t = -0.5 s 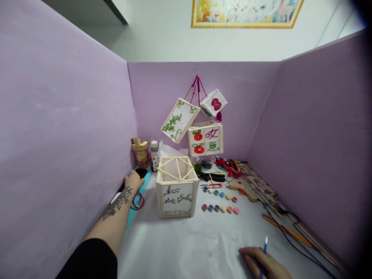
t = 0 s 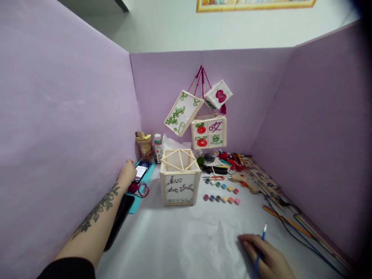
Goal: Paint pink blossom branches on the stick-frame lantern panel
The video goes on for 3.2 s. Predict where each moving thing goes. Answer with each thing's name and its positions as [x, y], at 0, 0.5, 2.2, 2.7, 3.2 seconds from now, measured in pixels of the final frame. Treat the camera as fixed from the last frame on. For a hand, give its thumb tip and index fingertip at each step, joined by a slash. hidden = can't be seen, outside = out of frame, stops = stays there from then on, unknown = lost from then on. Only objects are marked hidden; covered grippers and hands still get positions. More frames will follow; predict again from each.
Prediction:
blue paintbrush: [260, 250] [260, 254] [279, 268] outside outside
left hand: [133, 170]/[133, 164] [135, 176]/[134, 172] unknown
right hand: [244, 244]/[238, 240] [244, 246]/[239, 242] [265, 250]/[253, 241] [304, 261]/[297, 250] [296, 258]/[290, 246]

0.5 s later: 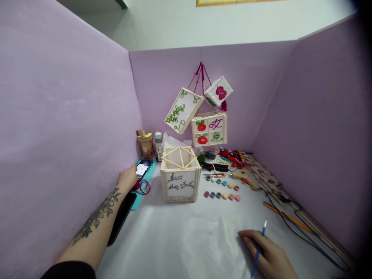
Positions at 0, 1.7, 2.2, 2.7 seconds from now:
blue paintbrush: [259, 248] [278, 262] outside outside
right hand: [243, 240]/[239, 237] [264, 245]/[252, 236] [302, 254]/[296, 244] [295, 252]/[289, 241]

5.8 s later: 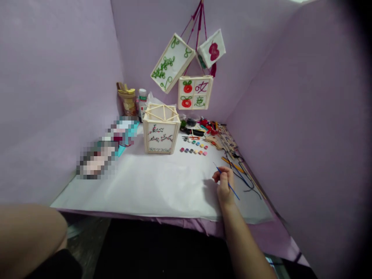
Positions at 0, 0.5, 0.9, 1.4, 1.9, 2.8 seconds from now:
blue paintbrush: [228, 182] [227, 179] [232, 179] [205, 167] [178, 147] [189, 151]
right hand: [223, 171]/[219, 169] [221, 170]/[217, 168] [229, 171]/[228, 169] [199, 159]/[194, 154] [173, 146]/[171, 143] [181, 142]/[182, 139]

